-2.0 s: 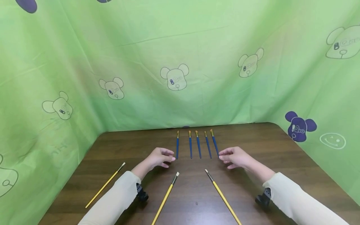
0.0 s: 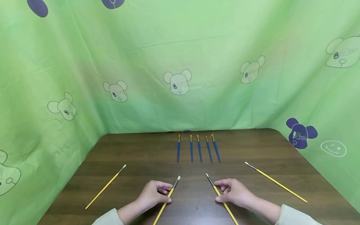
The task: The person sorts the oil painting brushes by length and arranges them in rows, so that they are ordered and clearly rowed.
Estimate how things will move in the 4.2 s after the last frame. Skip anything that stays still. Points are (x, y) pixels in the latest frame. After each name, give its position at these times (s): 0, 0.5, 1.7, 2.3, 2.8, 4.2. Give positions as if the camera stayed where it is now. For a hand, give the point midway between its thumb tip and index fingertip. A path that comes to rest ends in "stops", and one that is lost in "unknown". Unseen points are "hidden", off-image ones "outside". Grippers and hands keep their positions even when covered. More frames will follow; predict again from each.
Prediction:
long yellow paintbrush: (165, 203) (165, 203) (165, 199) (170, 197) (182, 196) (193, 196)
long yellow paintbrush: (224, 202) (225, 201) (228, 197) (222, 194) (217, 192) (211, 194)
left hand: (182, 195) (182, 196) (181, 190) (185, 184) (194, 182) (205, 184)
right hand: (224, 193) (224, 194) (226, 188) (223, 182) (220, 181) (215, 185)

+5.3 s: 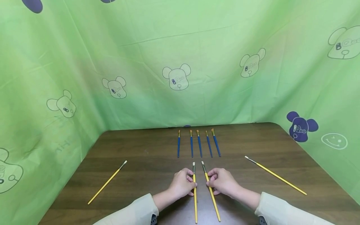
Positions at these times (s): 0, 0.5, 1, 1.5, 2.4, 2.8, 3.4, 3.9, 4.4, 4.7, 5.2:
left hand: (205, 180) (205, 180) (205, 180) (204, 180) (182, 171) (159, 165) (129, 164) (123, 172) (124, 177) stops
right hand: (216, 181) (216, 180) (216, 180) (217, 179) (230, 170) (245, 164) (272, 159) (277, 166) (274, 168) stops

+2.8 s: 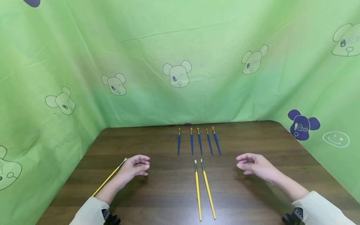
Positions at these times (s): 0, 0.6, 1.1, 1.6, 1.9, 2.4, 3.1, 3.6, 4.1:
thin yellow paintbrush: (107, 180) (107, 180) (107, 180) (108, 179) (108, 179) (107, 179) (108, 178) (125, 174) (144, 175)
thin yellow paintbrush: (277, 173) (277, 173) (277, 173) (277, 173) (277, 174) (277, 174) (275, 171) (267, 171) (252, 174)
left hand: (159, 163) (129, 162) (123, 170) (124, 174) (125, 175) (123, 174) (124, 173) (139, 168) (157, 169)
right hand: (246, 162) (273, 158) (278, 164) (275, 167) (274, 168) (275, 169) (275, 167) (266, 167) (254, 167)

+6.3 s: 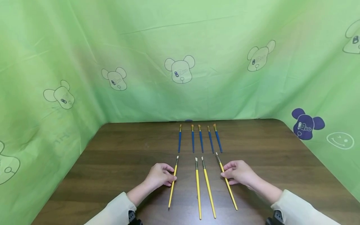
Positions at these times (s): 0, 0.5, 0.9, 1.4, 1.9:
thin yellow paintbrush: (173, 182) (175, 183) (178, 185) (179, 186) (181, 187)
left hand: (185, 176) (187, 177) (190, 179) (191, 180) (192, 181)

